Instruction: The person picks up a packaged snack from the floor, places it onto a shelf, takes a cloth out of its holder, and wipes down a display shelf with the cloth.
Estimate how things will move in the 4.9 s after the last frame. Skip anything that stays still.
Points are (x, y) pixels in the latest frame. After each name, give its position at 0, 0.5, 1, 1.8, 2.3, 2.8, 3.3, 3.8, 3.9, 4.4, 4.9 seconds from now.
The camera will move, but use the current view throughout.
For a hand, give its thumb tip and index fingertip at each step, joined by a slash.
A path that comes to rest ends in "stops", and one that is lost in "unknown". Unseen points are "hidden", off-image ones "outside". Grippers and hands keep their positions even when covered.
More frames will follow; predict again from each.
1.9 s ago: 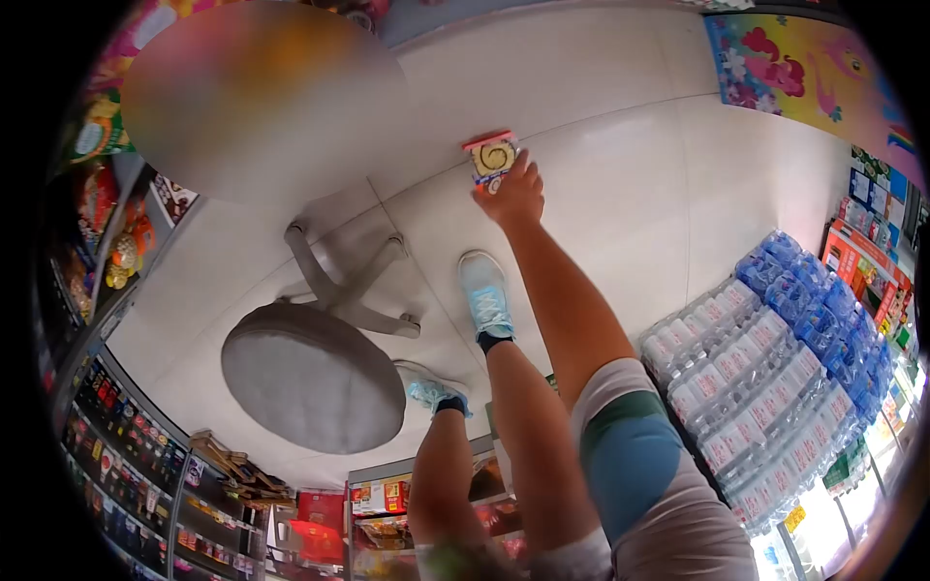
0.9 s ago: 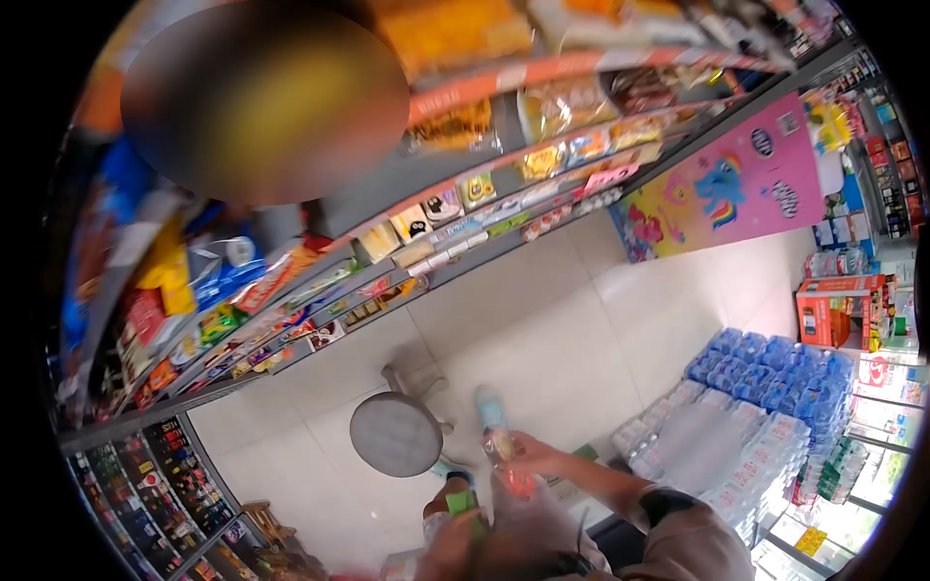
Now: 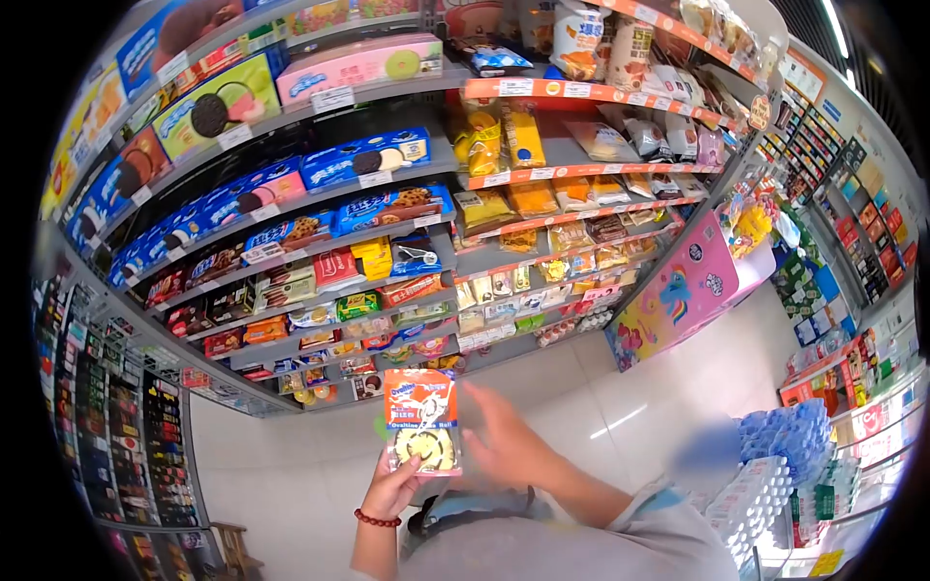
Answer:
orange Ovaltine cake roll packet: (423, 421) (407, 455) (397, 481) (393, 481) (398, 477) (392, 479) (380, 483) (359, 501) (374, 504) (373, 514) (369, 519)
green cloth with black trim: (382, 428) hidden hidden hidden (402, 507) (393, 521) (387, 530) (392, 541) (392, 509) (381, 513) (392, 500)
left hand: (417, 458)/(414, 433) (401, 501)/(408, 466) (400, 502)/(402, 473) (396, 500)/(417, 485) (362, 498)/(406, 482) (384, 507)/(411, 491) (372, 512)/(391, 488) (343, 512)/(371, 496) (361, 515)/(385, 497) (358, 524)/(385, 504) (347, 526)/(377, 507)
right hand: (465, 434)/(465, 391) (422, 480)/(423, 450) (446, 465)/(430, 449) (454, 476)/(447, 470) (424, 515)/(417, 495) (408, 546)/(395, 521) (407, 550)/(394, 532) (415, 562)/(388, 541) (407, 530)/(395, 508) (395, 540)/(383, 514) (409, 532)/(397, 505)

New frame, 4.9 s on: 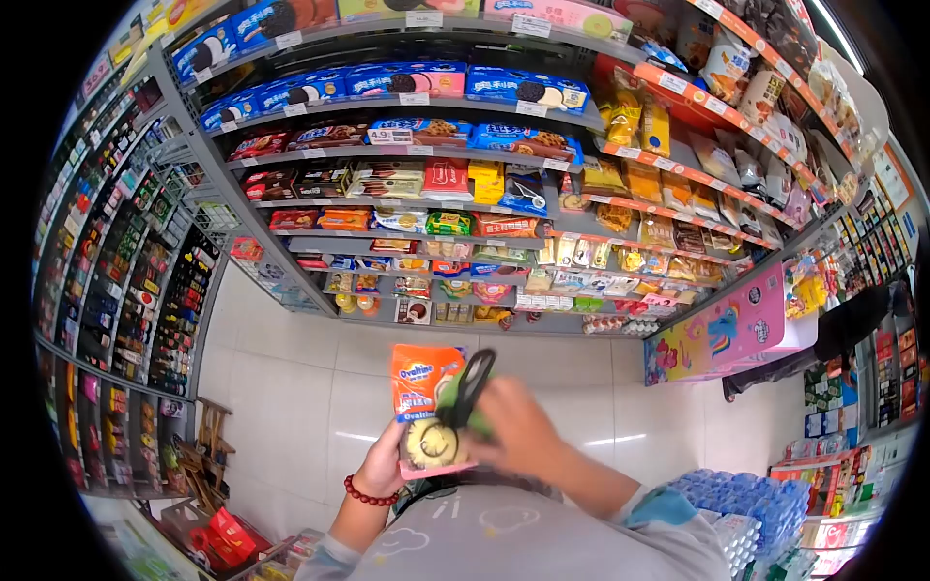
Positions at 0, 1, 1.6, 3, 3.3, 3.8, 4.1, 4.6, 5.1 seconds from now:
orange Ovaltine cake roll packet: (429, 411) (423, 389) (463, 415) (449, 462) (482, 464) (659, 441) (682, 452) (681, 457) (680, 447)
green cloth with black trim: (465, 395) (498, 424) (484, 422) (470, 420) (490, 494) (629, 497) (689, 488) (697, 486) (692, 496)
left hand: (402, 412)/(441, 402) (381, 386)/(424, 369) (446, 411)/(469, 403) (430, 416)/(471, 420) (481, 468)/(484, 442) (660, 462)/(646, 416) (682, 482)/(675, 438) (683, 484)/(667, 438) (662, 473)/(657, 454)
right hand: (466, 435)/(469, 401) (496, 428)/(494, 408) (484, 455)/(491, 423) (466, 448)/(468, 424) (513, 514)/(506, 515) (645, 483)/(657, 435) (678, 490)/(681, 442) (687, 492)/(679, 447) (688, 479)/(672, 446)

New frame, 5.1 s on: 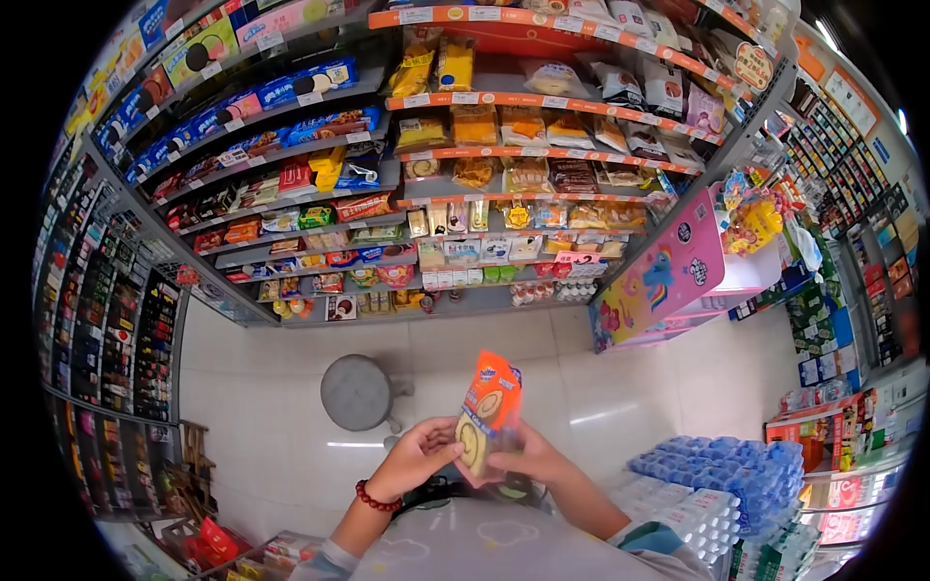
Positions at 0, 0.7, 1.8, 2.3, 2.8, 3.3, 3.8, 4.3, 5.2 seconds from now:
orange Ovaltine cake roll packet: (488, 415) (398, 390) (346, 387) (315, 379) (309, 352) (415, 191) (414, 178) (416, 180) hidden
green cloth with black trim: (513, 484) (438, 470) (376, 440) (346, 436) (332, 411) (429, 231) (436, 209) (435, 218) (288, 546)
left hand: (458, 447)/(461, 423) (371, 418)/(374, 394) (325, 408)/(328, 380) (302, 399)/(299, 369) (292, 382)/(284, 349) (333, 343)/(330, 325) (381, 311)/(382, 303) (366, 334)/(367, 327) (288, 557)/(291, 553)
right hand: (488, 460)/(484, 414) (414, 422)/(418, 400) (357, 404)/(353, 371) (328, 397)/(327, 361) (328, 373)/(326, 339) (430, 204)/(432, 184) (427, 174)/(434, 178) (436, 182)/(441, 176) (282, 543)/(278, 534)

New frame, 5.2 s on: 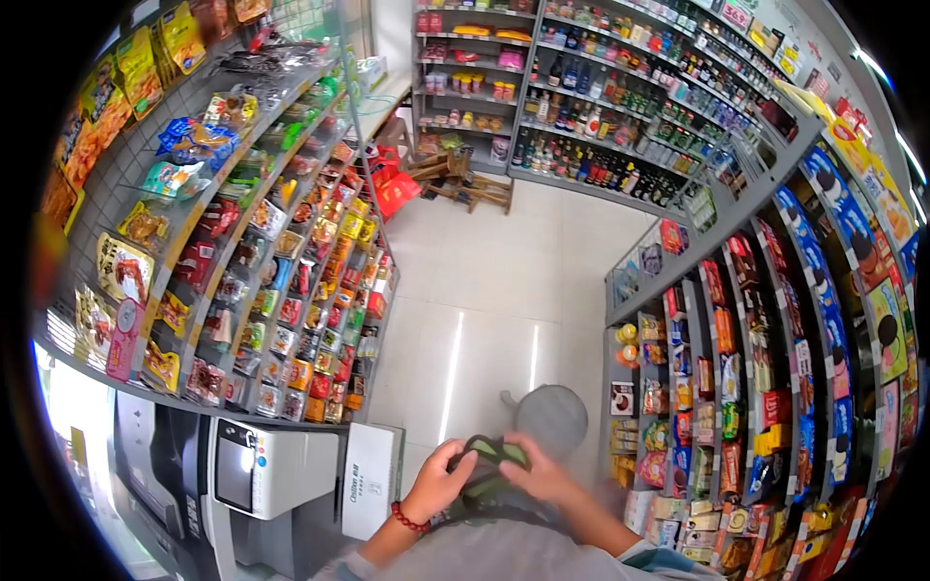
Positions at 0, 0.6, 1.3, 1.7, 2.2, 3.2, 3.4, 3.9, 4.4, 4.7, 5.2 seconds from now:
green cloth with black trim: (491, 462) (425, 422) (466, 220) (544, 190) (584, 169) (601, 106) (597, 104) (611, 103) (635, 101) (629, 90) (646, 85)
left hand: (475, 457)/(476, 455) (396, 402)/(397, 404) (461, 230)/(451, 225) (553, 184)/(548, 174) (587, 171)/(586, 166) (598, 97)/(601, 99) (592, 104)/(595, 104) (603, 97)/(607, 95) (632, 95)/(636, 98) (626, 82)/(628, 83) (638, 80)/(638, 83)
right hand: (499, 463)/(501, 445) (432, 398)/(433, 397) (476, 224)/(479, 223) (545, 207)/(541, 207) (594, 181)/(584, 185) (600, 110)/(600, 113) (600, 99)/(599, 101) (615, 103)/(613, 110) (634, 102)/(635, 108) (635, 97)/(638, 103) (661, 87)/(661, 94)

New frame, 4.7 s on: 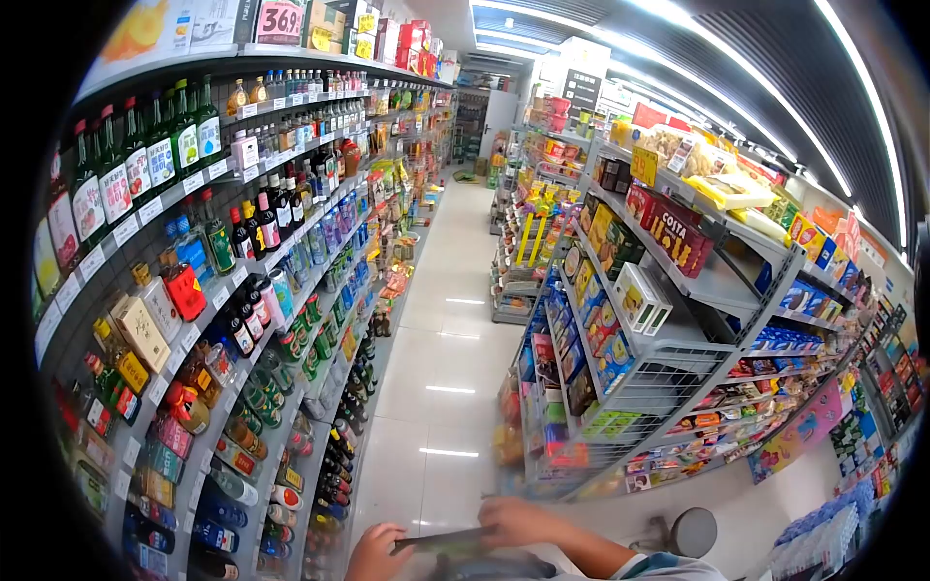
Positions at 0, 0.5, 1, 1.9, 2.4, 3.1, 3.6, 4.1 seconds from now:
green cloth with black trim: (443, 545) (416, 490) (424, 378) (485, 315) (436, 275) (442, 252) (474, 231) (495, 212)
left hand: (412, 546)/(404, 538) (363, 490)/(364, 489) (379, 352)/(381, 348) (474, 312)/(474, 315) (442, 276)/(441, 279) (441, 248)/(439, 249) (470, 230)/(469, 230) (493, 206)/(494, 209)
right hand: (485, 541)/(488, 530) (458, 460)/(469, 465) (475, 373)/(470, 389) (478, 315)/(474, 318) (446, 280)/(446, 287) (443, 255)/(441, 260) (472, 231)/(470, 238) (489, 214)/(493, 218)

